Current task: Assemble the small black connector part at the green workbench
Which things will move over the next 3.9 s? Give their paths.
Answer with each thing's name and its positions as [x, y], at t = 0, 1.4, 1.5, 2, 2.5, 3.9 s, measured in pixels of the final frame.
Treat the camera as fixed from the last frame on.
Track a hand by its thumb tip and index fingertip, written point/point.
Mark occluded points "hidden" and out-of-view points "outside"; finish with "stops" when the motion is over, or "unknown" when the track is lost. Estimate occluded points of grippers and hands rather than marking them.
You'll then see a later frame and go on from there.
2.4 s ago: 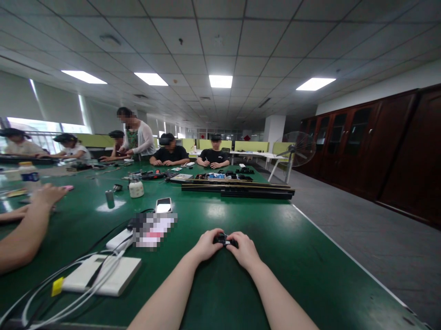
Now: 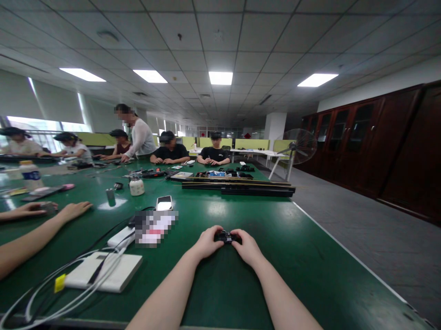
small silver connector insert: [228, 239] [228, 239] [228, 239] [228, 240] [229, 237] [238, 228]
right hand: [234, 242]/[230, 234] [230, 243]/[227, 236] [231, 243]/[228, 237] [230, 244]/[227, 239] [231, 240]/[228, 235] [239, 231]/[236, 224]

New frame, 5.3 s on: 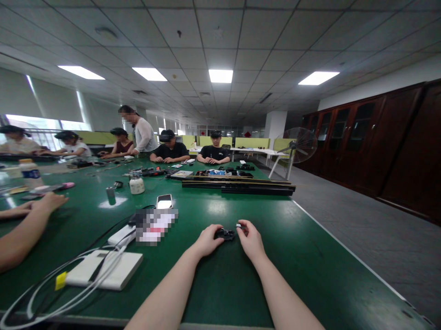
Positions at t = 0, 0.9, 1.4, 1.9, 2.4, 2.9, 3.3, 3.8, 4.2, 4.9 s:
small silver connector insert: [239, 225] [238, 227] [236, 227] [236, 227] [236, 227] [233, 229] [231, 232] [227, 236] stops
right hand: [238, 228]/[238, 222] [237, 229]/[236, 224] [236, 229]/[236, 225] [236, 230]/[235, 225] [236, 230]/[235, 225] [233, 232]/[231, 227] [231, 235]/[228, 231] [229, 240]/[225, 235] [228, 241]/[226, 236] [232, 239]/[229, 228]

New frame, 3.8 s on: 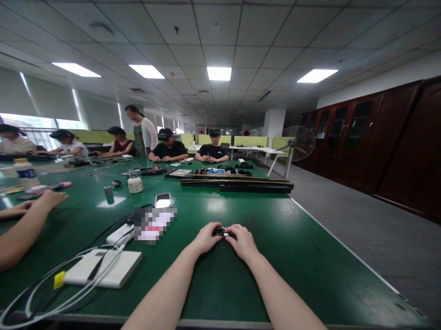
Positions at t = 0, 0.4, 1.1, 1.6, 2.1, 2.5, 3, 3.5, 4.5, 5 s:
right hand: [228, 237]/[224, 233] [227, 238]/[224, 233] [231, 236]/[227, 226] stops

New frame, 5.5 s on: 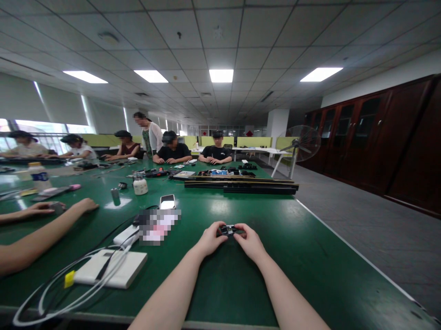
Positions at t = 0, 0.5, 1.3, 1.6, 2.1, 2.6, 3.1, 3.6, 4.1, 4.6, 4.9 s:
small silver connector insert: [230, 230] [230, 230] [232, 233] [232, 234] [234, 230] [238, 227] [241, 225] [244, 223] [245, 222] [244, 223] [238, 229]
right hand: [236, 235]/[233, 228] [236, 235]/[233, 228] [233, 237]/[232, 232] [234, 237]/[232, 233] [235, 233]/[233, 229] [238, 230]/[237, 223] [241, 227]/[239, 221] [243, 225]/[243, 219] [244, 224]/[244, 218] [242, 225]/[242, 220] [239, 230]/[237, 225]

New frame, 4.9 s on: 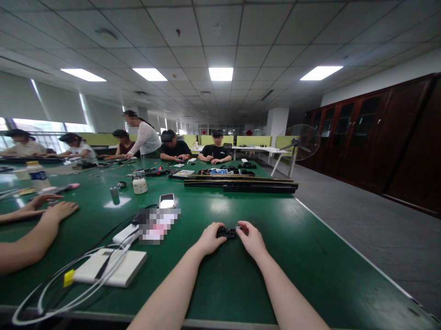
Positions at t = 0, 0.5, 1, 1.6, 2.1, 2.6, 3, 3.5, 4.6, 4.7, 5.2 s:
small silver connector insert: [238, 227] [232, 230] stops
right hand: [238, 229]/[237, 223] [232, 233]/[231, 228] [232, 234]/[230, 229] [232, 238]/[229, 234] [234, 237]/[231, 229] stops

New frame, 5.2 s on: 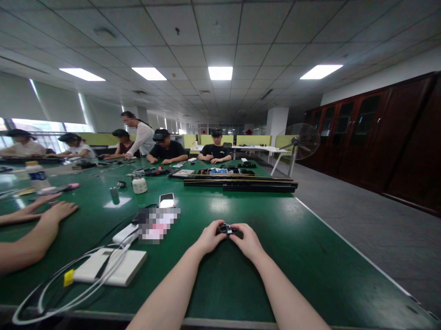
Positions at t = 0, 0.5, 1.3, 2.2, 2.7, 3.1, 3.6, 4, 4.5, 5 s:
small silver connector insert: [229, 231] [230, 231] [231, 232] [234, 228] [238, 225] [241, 222] [245, 220] [244, 220] [235, 230] [231, 232]
right hand: [232, 236]/[230, 227] [232, 235]/[230, 228] [232, 236]/[230, 230] [235, 231]/[233, 226] [240, 228]/[237, 222] [243, 224]/[240, 219] [246, 222]/[244, 216] [246, 222]/[244, 215] [236, 233]/[233, 228] [232, 235]/[230, 230]

